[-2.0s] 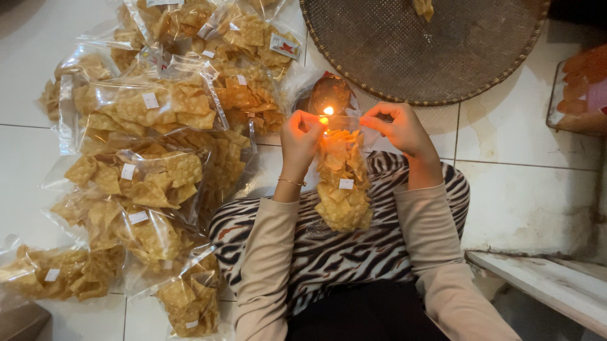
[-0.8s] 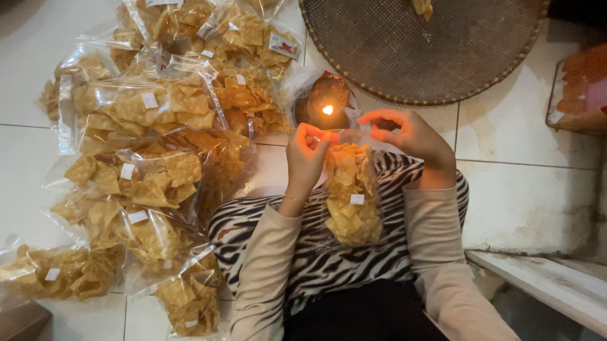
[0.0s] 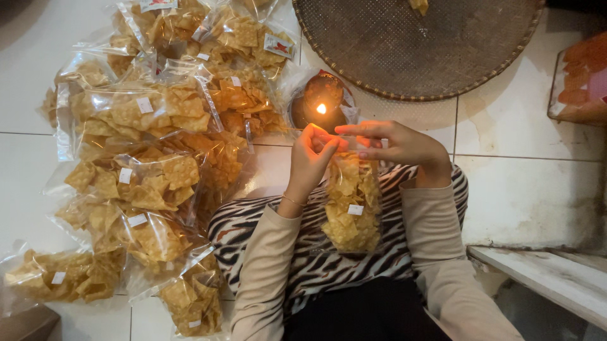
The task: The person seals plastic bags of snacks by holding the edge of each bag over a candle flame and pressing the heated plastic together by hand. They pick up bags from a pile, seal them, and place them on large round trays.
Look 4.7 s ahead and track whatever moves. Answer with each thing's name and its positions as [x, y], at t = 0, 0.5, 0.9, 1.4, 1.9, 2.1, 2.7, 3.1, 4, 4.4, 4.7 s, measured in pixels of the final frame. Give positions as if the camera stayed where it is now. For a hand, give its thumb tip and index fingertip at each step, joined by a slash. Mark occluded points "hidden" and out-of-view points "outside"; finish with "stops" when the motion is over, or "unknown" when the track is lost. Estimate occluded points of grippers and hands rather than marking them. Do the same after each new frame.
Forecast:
clear bag of yellow chips: [352, 201] [350, 199] [366, 212] [155, 175] [64, 168] stops
clear bag of yellow chips: [418, 6] [418, 6] [418, 6] [418, 6] [418, 6] [418, 6] [418, 6] [418, 6] [418, 6] [418, 6] [428, 37]
dark round woven tray: [417, 31] [417, 31] [417, 31] [417, 31] [417, 31] [417, 31] outside outside outside [458, 1] [457, 1]
left hand: [335, 141]/[329, 139] [319, 134]/[316, 134] [349, 184]/[332, 154] [114, 190]/[91, 179] [154, 145]/[111, 172] [231, 136]/[209, 126] [244, 122]/[218, 105] [246, 120]/[224, 103] [246, 120]/[226, 107] [248, 121]/[231, 107] [245, 114]/[229, 103]
right hand: [357, 157]/[337, 131] [382, 141]/[378, 134] [390, 141]/[392, 135] [426, 82]/[423, 85] [410, 81]/[408, 81] [381, 85]/[383, 77] [439, 80]/[449, 72] [376, 81]/[385, 57] [406, 89]/[415, 86] [404, 66]/[419, 58] [397, 37]/[429, 34]

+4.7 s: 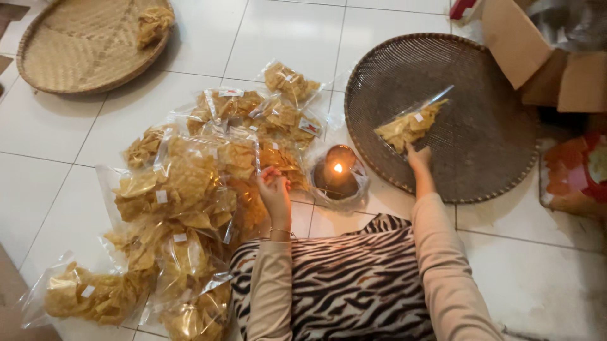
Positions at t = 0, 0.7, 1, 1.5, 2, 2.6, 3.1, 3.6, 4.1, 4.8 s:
clear bag of yellow chips: [411, 125] [393, 114] [404, 111] [443, 237] outside outside outside outside outside outside
left hand: [283, 177]/[273, 168] [288, 177]/[273, 166] [284, 173]/[269, 164] [295, 181]/[285, 160] [352, 340]/[323, 256] [348, 308]/[342, 288] [369, 321]/[368, 316] [359, 309]/[357, 308] [367, 315]/[359, 311] [336, 312]/[332, 317]
right hand: [401, 136]/[426, 137] [403, 129]/[427, 133] [408, 121]/[442, 120] [462, 209]/[451, 179] [380, 315]/[373, 274] [362, 316]/[368, 306] [380, 303]/[385, 301] [377, 309]/[386, 308] [373, 320]/[394, 318] [389, 292]/[406, 309]

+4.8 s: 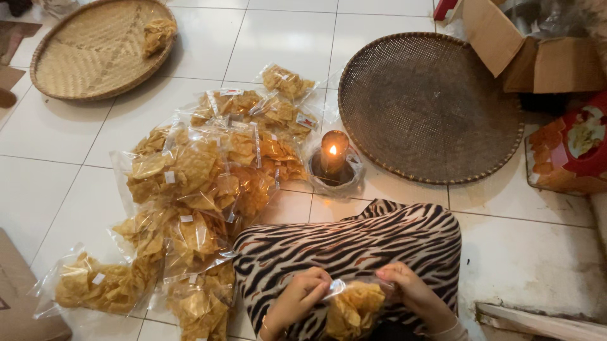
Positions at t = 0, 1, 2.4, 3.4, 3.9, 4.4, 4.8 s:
clear bag of yellow chips: [354, 308] [352, 308] [328, 227] [331, 214] stops
left hand: [328, 285]/[325, 292] [353, 271]/[333, 284] [322, 169]/[319, 175] stops
right hand: [380, 272]/[397, 287] [374, 262]/[378, 277] [337, 177]/[337, 179] [340, 169]/[340, 172] [343, 168]/[343, 170] [345, 168]/[346, 171] [349, 170]/[349, 171]

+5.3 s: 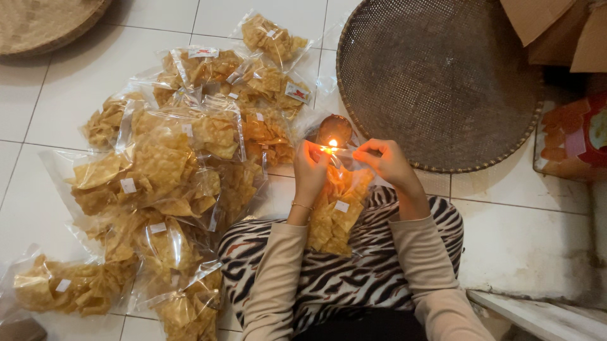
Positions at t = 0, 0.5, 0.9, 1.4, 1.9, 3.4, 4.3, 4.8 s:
clear bag of yellow chips: [337, 206] [339, 207] [345, 213] [349, 222] [345, 218] [348, 209] [351, 210] [352, 215]
left hand: [324, 152]/[318, 154] [326, 152]/[319, 155] [332, 160]/[325, 162] [341, 164]/[334, 166] [331, 160]/[326, 162] [332, 151]/[326, 156] [335, 151]/[329, 157] [336, 156]/[332, 161]
right hand: [358, 155]/[357, 156] [362, 158]/[362, 159] [369, 169]/[356, 148] [363, 181]/[347, 162] [349, 163]/[351, 161] [356, 154]/[358, 151] [360, 155]/[361, 154] [361, 160]/[362, 157]

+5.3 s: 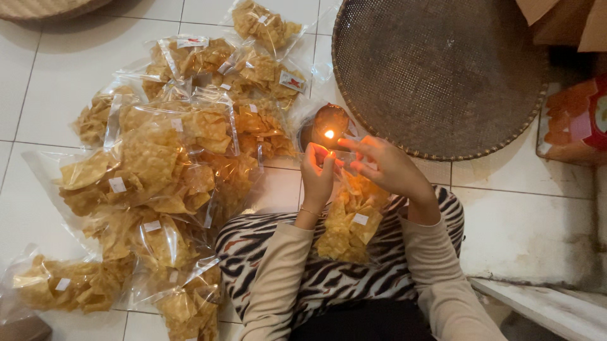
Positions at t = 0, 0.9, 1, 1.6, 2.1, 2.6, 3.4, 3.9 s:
clear bag of yellow chips: [352, 216] [355, 220] [354, 220] [345, 212] [335, 200] [334, 199] stops
left hand: [333, 153]/[328, 156] [336, 156]/[333, 158] [332, 155]/[329, 157] [331, 157]/[327, 160] [318, 148]/[315, 149] [315, 146]/[310, 150] [311, 146]/[306, 152] [307, 147]/[304, 151]
right hand: [351, 167]/[340, 147] [347, 164]/[340, 151] [353, 162]/[349, 152] [347, 156]/[347, 153] [343, 145]/[342, 149] stops

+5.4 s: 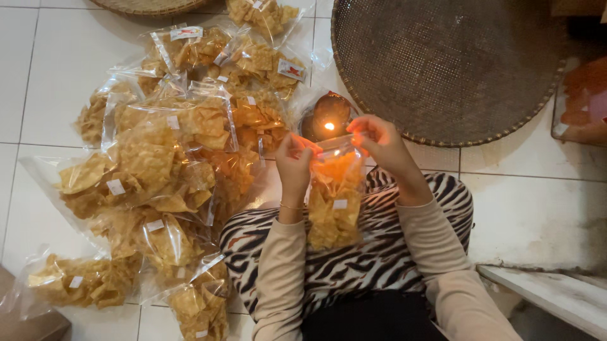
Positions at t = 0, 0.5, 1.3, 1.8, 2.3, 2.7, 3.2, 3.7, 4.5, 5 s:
clear bag of yellow chips: [335, 199] [339, 205] [328, 209] [326, 196] [326, 194] [325, 195] [323, 196] [322, 197] stops
left hand: [311, 148]/[307, 149] [324, 153]/[313, 158] [323, 151]/[318, 154] [318, 136]/[313, 141] [315, 135]/[312, 141] [312, 138]/[309, 145] [310, 137]/[306, 143] [307, 139]/[302, 145] [303, 141]/[297, 145] [300, 143]/[295, 149]
right hand: [355, 140]/[352, 132] [362, 154]/[344, 144] [338, 147]/[340, 150] [339, 133]/[344, 138] [336, 132]/[344, 136] [336, 132]/[341, 135] [336, 132]/[339, 134] [336, 135]/[339, 135] [334, 136]/[336, 138] [334, 136]/[333, 139]

